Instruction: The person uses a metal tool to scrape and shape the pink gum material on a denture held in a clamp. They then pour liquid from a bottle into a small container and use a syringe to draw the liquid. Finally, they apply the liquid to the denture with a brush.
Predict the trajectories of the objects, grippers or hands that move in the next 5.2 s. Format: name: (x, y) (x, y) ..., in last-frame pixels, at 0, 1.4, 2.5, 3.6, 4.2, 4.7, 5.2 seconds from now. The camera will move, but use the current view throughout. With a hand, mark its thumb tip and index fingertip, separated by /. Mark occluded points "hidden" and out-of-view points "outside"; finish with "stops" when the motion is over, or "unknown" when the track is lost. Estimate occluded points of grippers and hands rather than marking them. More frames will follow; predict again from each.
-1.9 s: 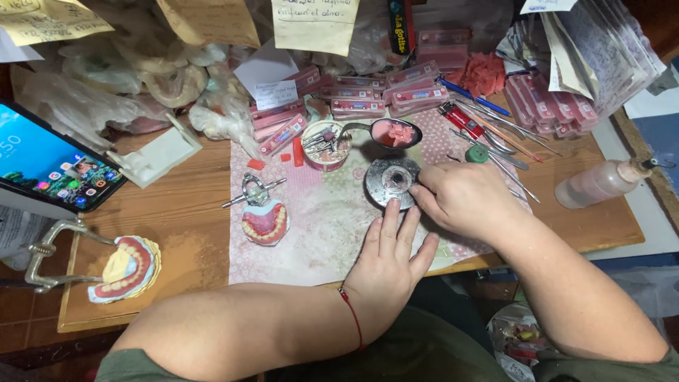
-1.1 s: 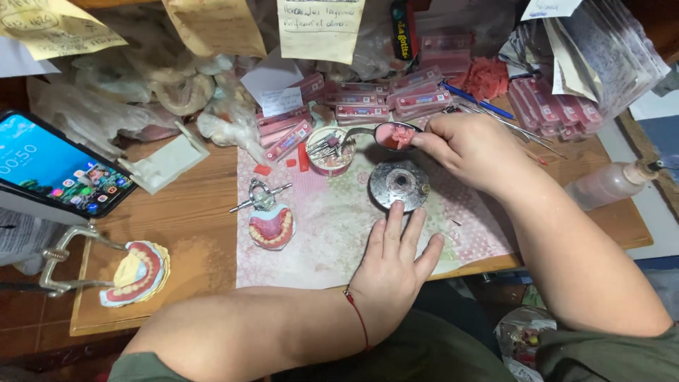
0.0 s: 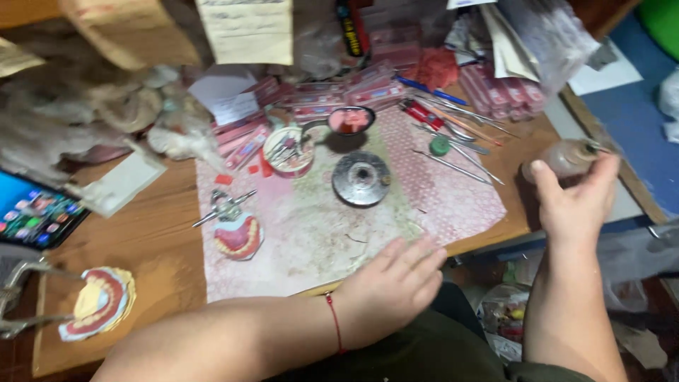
upper denture on blue cast with metal hinge clamp: (237, 230) (237, 230) (238, 248) (309, 204) (310, 212) stops
metal wax carving tool: (451, 167) (451, 167) (451, 167) (424, 166) stops
left hand: (430, 297)/(439, 283) (365, 291)/(354, 287) (272, 269)/(219, 237) (347, 235)/(299, 182) (339, 248)/(300, 194) (336, 251)/(306, 196) (332, 248)/(304, 195)
right hand: (532, 166)/(574, 156) (498, 159)/(504, 164) (470, 189)/(459, 183) (433, 155)/(412, 160) stops

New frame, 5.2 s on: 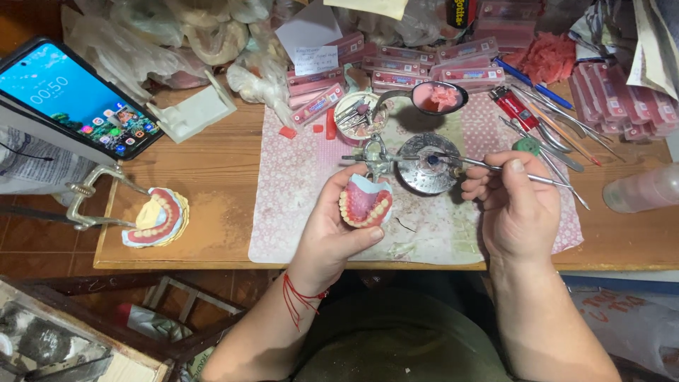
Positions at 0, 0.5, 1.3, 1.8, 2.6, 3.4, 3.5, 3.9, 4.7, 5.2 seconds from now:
metal wax carving tool: (503, 171) (501, 170) (501, 171) (501, 170) (501, 172) (489, 221) (461, 225) (450, 231) (454, 234) (449, 224)
right hand: (513, 159)/(492, 161) (510, 159)/(490, 160) (511, 161)/(491, 161) (510, 161)/(491, 161) (509, 161)/(491, 161) (479, 216)/(462, 201) (462, 228)/(443, 217) (452, 233)/(432, 225) (459, 238)/(432, 231) (452, 227)/(427, 220)

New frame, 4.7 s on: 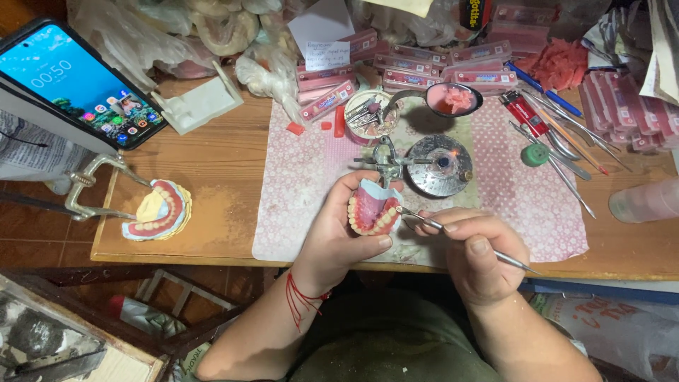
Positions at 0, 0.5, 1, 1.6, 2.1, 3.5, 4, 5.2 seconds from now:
upper denture on blue cast with metal hinge clamp: (376, 201) (378, 202) (378, 203) (376, 203) (376, 203) (375, 206) (375, 207) (371, 188)
metal wax carving tool: (467, 240) (461, 229) (458, 223) (450, 220) (450, 222) (465, 223) (474, 229) (508, 175)
left hand: (393, 244)/(375, 178) (392, 248)/(378, 180) (391, 248)/(377, 181) (388, 249)/(375, 181) (387, 251)/(375, 183) (390, 254)/(375, 183) (391, 251)/(374, 181) (391, 219)/(362, 165)
right hand: (474, 244)/(446, 235) (467, 233)/(440, 225) (470, 225)/(445, 220) (469, 220)/(444, 216) (467, 224)/(443, 219) (470, 223)/(440, 221) (470, 229)/(442, 226) (527, 164)/(501, 163)

